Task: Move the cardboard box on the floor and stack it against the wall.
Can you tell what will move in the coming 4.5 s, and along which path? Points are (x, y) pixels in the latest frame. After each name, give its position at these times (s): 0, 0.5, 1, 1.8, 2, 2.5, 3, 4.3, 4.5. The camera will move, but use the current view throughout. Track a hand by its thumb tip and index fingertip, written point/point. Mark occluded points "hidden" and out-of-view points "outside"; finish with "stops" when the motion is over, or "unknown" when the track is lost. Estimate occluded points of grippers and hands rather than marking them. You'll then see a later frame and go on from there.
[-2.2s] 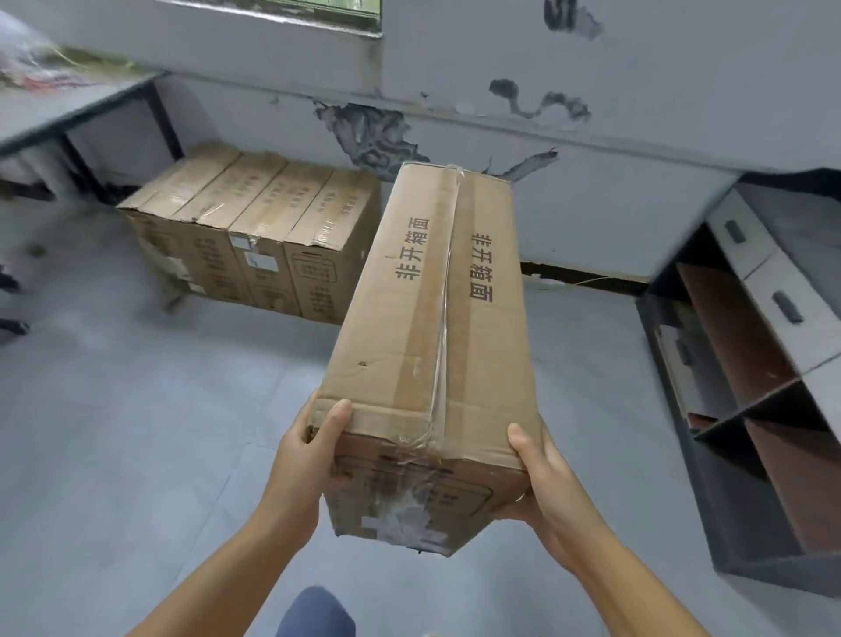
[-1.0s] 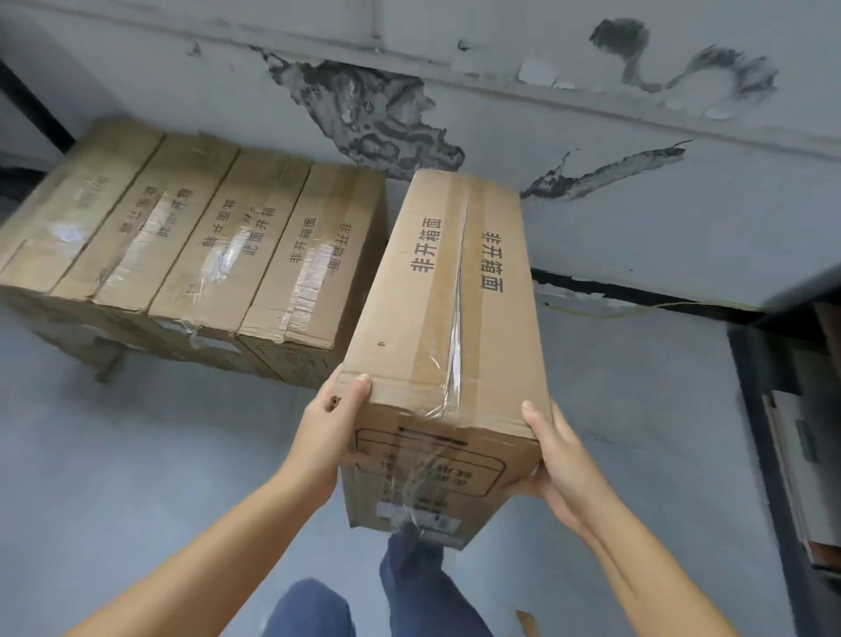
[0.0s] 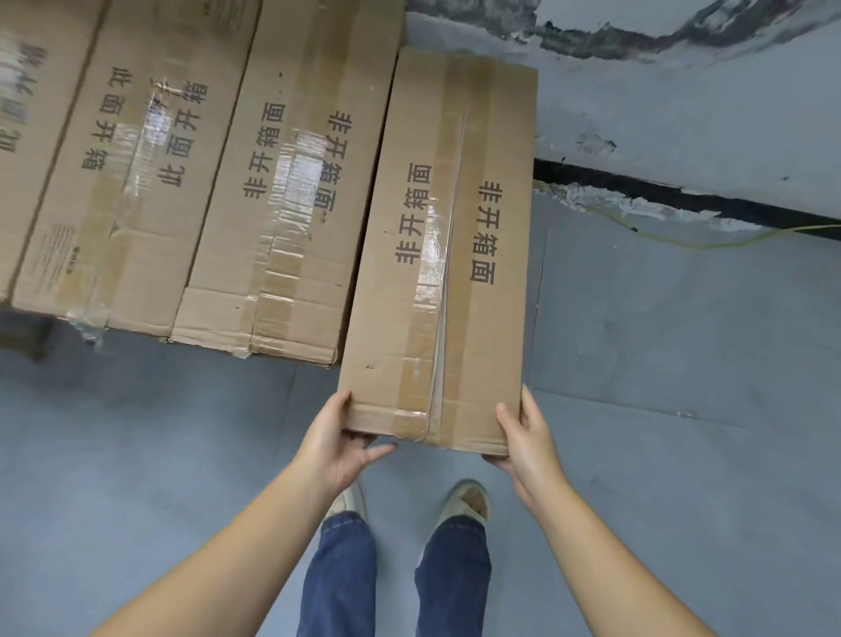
long cardboard box with split shiny tape seam: (443, 250) (448, 215) (433, 218) (433, 218) (433, 218) (433, 218) (433, 218) hidden hidden
left hand: (353, 391)/(372, 393) (336, 345)/(343, 356) (240, 363)/(273, 348) unknown
right hand: (497, 404)/(502, 376) (484, 358)/(487, 341) (573, 428)/(564, 380) unknown

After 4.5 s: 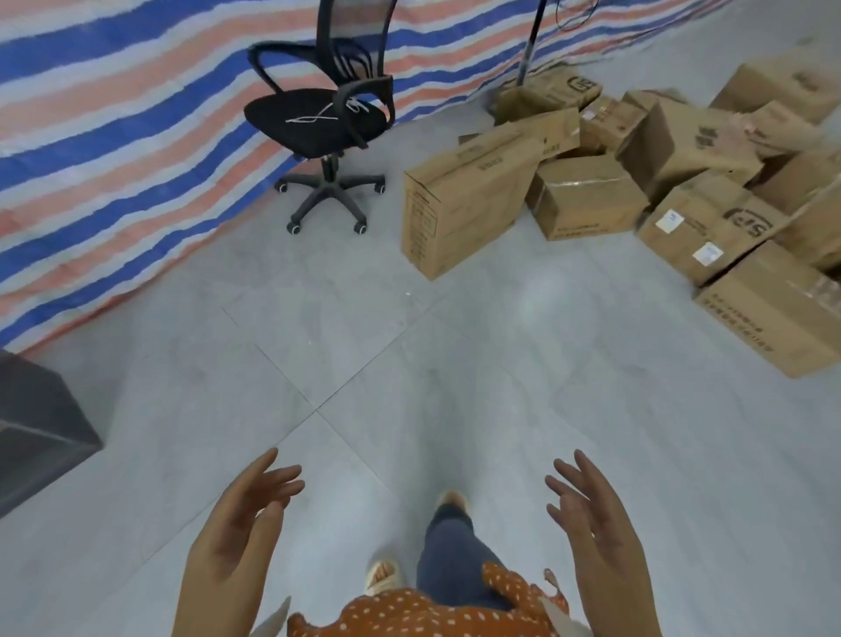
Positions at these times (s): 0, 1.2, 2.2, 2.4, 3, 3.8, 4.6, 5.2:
long cardboard box with brown tape: (469, 200) (469, 200) (475, 202) (481, 195) (461, 137) (457, 88) (326, 255) outside
left hand: (284, 504)/(290, 457) (371, 93)/(381, 79) (421, 170)/(415, 178) (426, 166)/(421, 169) (425, 89)/(422, 92) (455, 62)/(445, 81) (396, 298)/(385, 312) outside
right hand: (565, 487)/(567, 448) (491, 85)/(496, 89) (440, 185)/(454, 205) (452, 177)/(465, 193) (471, 109)/(478, 111) (522, 69)/(516, 71) (424, 216)/(400, 215) (295, 612)/(254, 625)

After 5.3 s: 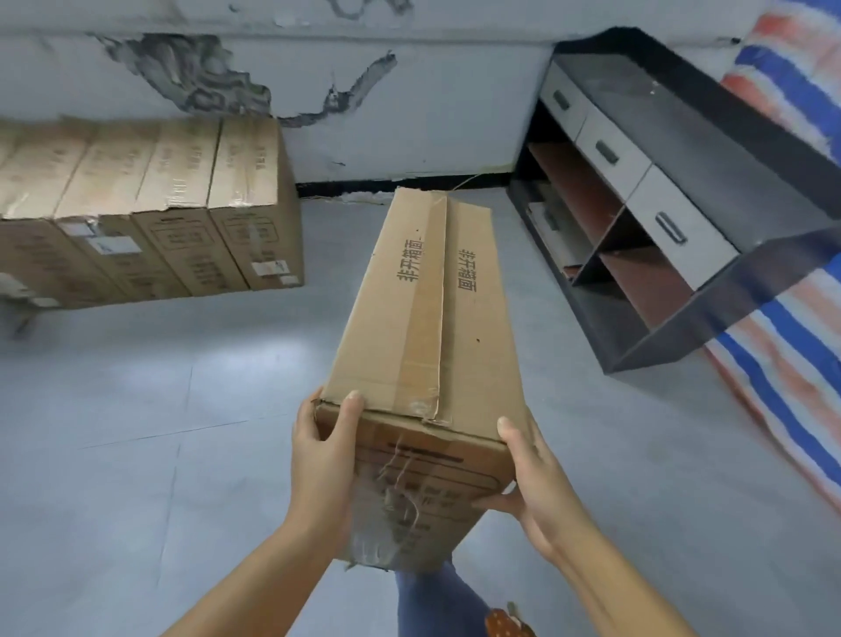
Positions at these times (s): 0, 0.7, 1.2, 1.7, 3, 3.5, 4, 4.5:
long cardboard box with brown tape: (427, 357) (349, 154) (302, 100) (301, 150) (307, 162) stops
left hand: (360, 388)/(352, 382) (306, 145)/(296, 155) (263, 92)/(257, 100) (280, 158)/(274, 166) (267, 178)/(267, 183) (232, 58)/(239, 71) (220, 48)/(227, 42) (238, 85)/(259, 83)
right hand: (499, 413)/(495, 388) (396, 153)/(392, 146) (334, 102)/(334, 101) (333, 161)/(339, 159) (321, 170)/(331, 171) (326, 74)/(324, 61) (319, 98)/(332, 86) (257, 111)/(301, 136)

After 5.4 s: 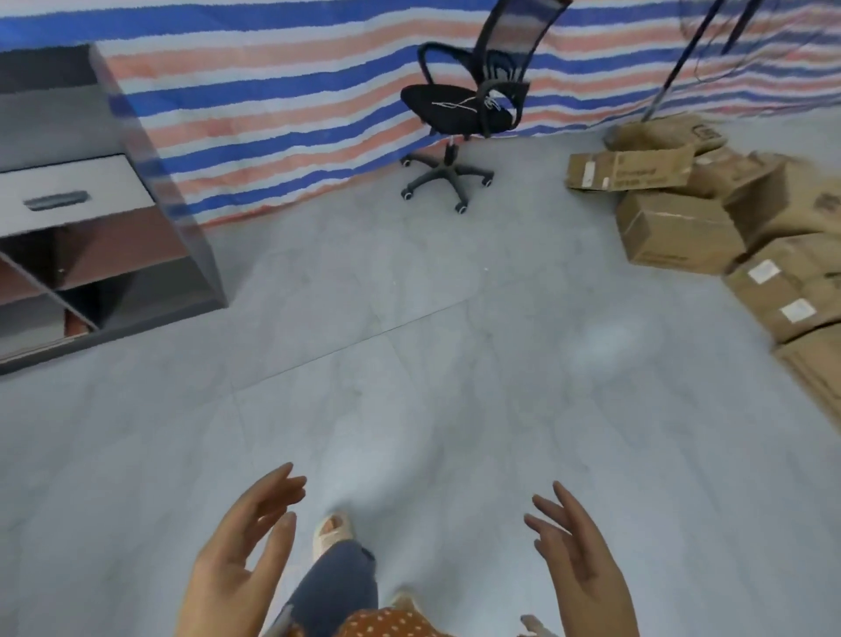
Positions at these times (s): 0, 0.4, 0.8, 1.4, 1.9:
left hand: (288, 528)/(308, 479) (439, 295)/(452, 271) (492, 234)/(525, 207) (688, 185)/(721, 162) (768, 112)/(780, 106)
right hand: (538, 534)/(540, 491) (587, 401)/(597, 367) (629, 328)/(643, 313) (811, 258)/(822, 239) (840, 203)/outside

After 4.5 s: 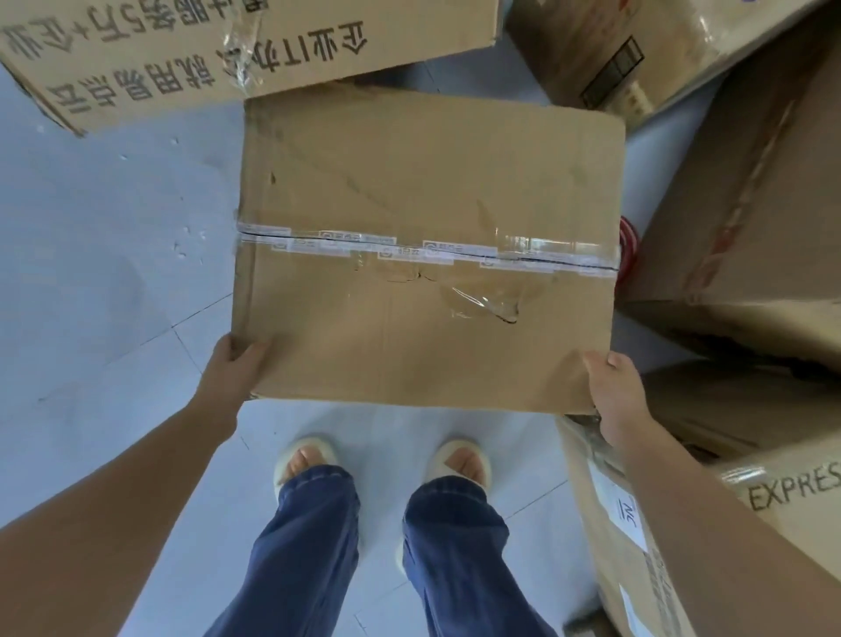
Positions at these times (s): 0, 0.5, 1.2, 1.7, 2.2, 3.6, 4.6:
wide cardboard box with white tape and torn top: (427, 252) (414, 362) hidden hidden hidden hidden hidden
left hand: (264, 339)/(252, 334) (91, 361)/(117, 367) unknown
right hand: (589, 352)/(586, 360) (727, 386)/(714, 382) unknown

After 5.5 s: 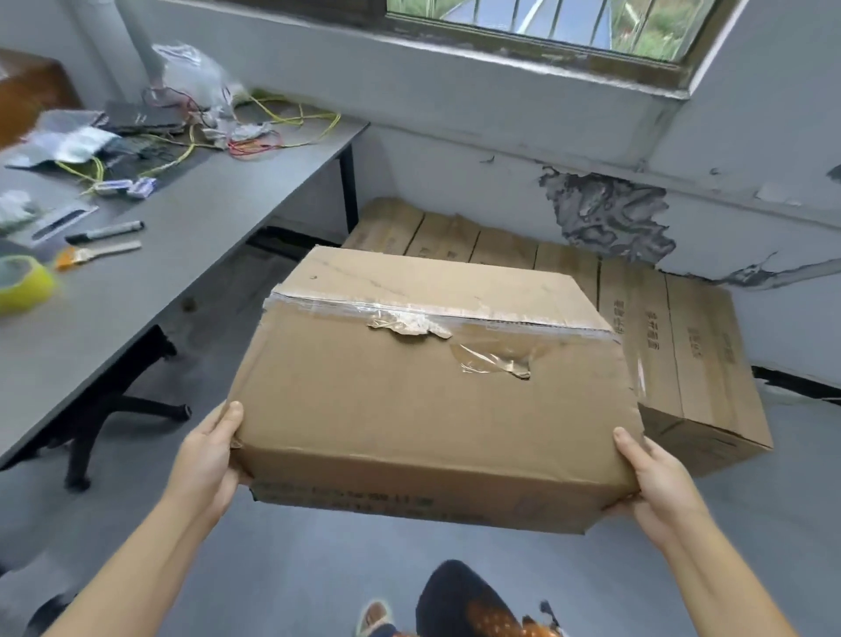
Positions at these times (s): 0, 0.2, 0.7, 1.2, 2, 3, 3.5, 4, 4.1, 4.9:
wide cardboard box with white tape and torn top: (436, 387) (441, 361) (439, 300) (447, 278) (434, 281) (433, 264) (433, 264) hidden hidden hidden
left hand: (236, 404)/(249, 389) (261, 327)/(277, 319) (310, 202)/(321, 198) (336, 180)/(340, 184) (337, 204)/(336, 205) (343, 147)/(357, 139) (425, 290)/(450, 281) (538, 536)/(579, 573) outside unknown
right hand: (615, 432)/(603, 431) (578, 364)/(568, 364) (518, 225)/(516, 226) (486, 210)/(485, 212) (472, 239)/(484, 247) (428, 228)/(452, 210) (415, 426)/(460, 463) outside outside unknown

